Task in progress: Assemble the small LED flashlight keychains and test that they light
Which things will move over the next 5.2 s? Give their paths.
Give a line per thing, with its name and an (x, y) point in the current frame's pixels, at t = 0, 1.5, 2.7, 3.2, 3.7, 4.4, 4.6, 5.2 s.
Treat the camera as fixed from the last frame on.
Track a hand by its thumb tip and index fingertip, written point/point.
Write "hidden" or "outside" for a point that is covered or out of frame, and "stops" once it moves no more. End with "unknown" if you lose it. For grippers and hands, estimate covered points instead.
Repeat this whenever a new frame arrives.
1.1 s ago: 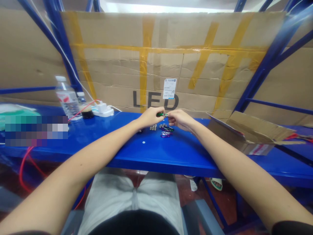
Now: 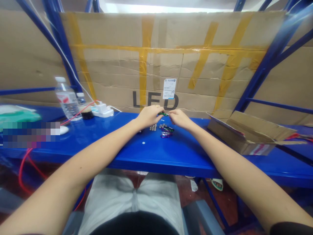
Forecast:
left hand: (162, 115)/(164, 114) (162, 101)/(165, 105) (149, 93)/(163, 102) stops

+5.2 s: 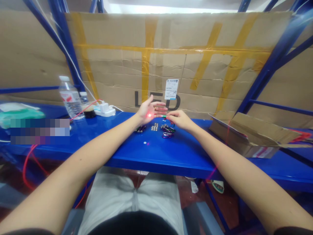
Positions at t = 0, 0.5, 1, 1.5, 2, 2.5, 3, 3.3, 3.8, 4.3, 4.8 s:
green LED flashlight keychain: (164, 117) (164, 116) (162, 115) (155, 114) (157, 116) (151, 118) (155, 118) stops
purple LED flashlight body: hidden hidden hidden hidden hidden hidden (144, 126) (158, 115) (169, 113) (168, 114) (167, 115)
left hand: (153, 94)/(167, 104) (156, 95)/(166, 106) (159, 113)/(159, 113) (152, 113)/(151, 114) (154, 115)/(153, 115) (147, 119)/(147, 117) (139, 131)/(148, 126) (156, 123)/(160, 114) (155, 118)/(158, 118) (148, 122)/(157, 126) (147, 121)/(152, 123)
right hand: (167, 118)/(167, 122) (166, 117)/(168, 122) (168, 119)/(164, 111) (168, 117)/(165, 117) (169, 118)/(166, 118) (169, 120)/(167, 121) (172, 121)/(169, 122) (166, 117)/(164, 120) (166, 116)/(167, 118) (166, 117)/(167, 119) (165, 120)/(165, 121)

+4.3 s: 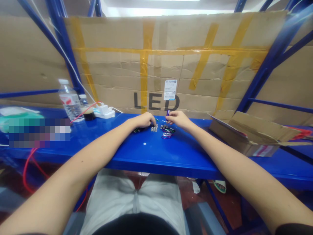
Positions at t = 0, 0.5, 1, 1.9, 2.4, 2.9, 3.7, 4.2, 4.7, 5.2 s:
left hand: (147, 123)/(157, 127) (147, 122)/(152, 124) (145, 123)/(148, 124) (165, 116)/(166, 116) (166, 117)/(167, 117) (166, 116)/(167, 115) (148, 123)/(152, 125) (145, 124)/(147, 125) (144, 124)/(147, 125) (165, 116)/(165, 117)

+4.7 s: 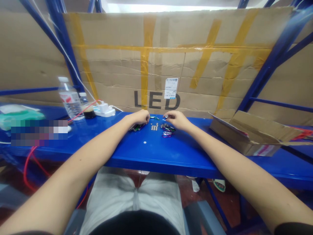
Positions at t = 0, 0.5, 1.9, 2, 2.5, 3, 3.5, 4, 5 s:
purple LED flashlight body: (166, 116) (167, 115) (166, 117) (166, 116) (166, 115) (162, 112) (159, 112) (159, 111) (162, 113)
flashlight end cap with keychain clip: hidden hidden hidden hidden hidden hidden (165, 125) (164, 122) (165, 113)
left hand: (145, 123)/(147, 124) (166, 115)/(166, 115) (155, 118)/(156, 118) (160, 116)/(161, 115) (165, 117)/(166, 117) (162, 110)/(162, 110) (161, 111)/(162, 110) (161, 111)/(162, 111) (162, 116)/(165, 115)
right hand: (167, 119)/(163, 119) (167, 119)/(164, 118) (168, 119)/(164, 118) (168, 119)/(164, 118) (164, 119)/(163, 119) (169, 119)/(163, 116) (167, 124)/(165, 125) (166, 122)/(166, 123) (168, 113)/(167, 111)

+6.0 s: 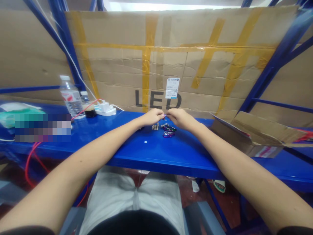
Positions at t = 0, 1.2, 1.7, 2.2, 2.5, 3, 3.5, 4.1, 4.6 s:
left hand: (164, 116)/(163, 120) (165, 115)/(166, 118) (168, 117)/(168, 118) (167, 114)/(165, 118) (167, 116)/(167, 118) (168, 116)/(170, 117) (168, 116)/(171, 116) (167, 116)/(170, 116) (165, 114)/(167, 114)
right hand: (169, 115)/(167, 118) (166, 117)/(171, 121) (168, 116)/(172, 118) (168, 117)/(173, 120) (168, 117)/(173, 120) (169, 117)/(175, 119) (170, 116)/(175, 117) (170, 115)/(175, 117) (168, 111)/(170, 116)

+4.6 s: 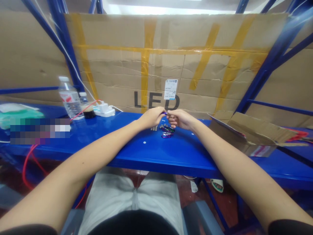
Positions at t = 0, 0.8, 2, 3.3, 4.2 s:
flashlight end cap with keychain clip: (167, 114) (166, 121) (166, 118) (166, 120) (166, 116)
right hand: (166, 112)/(168, 117) (165, 123)/(167, 124) (166, 119)/(166, 117) (167, 118)/(165, 123) (166, 111)/(165, 116)

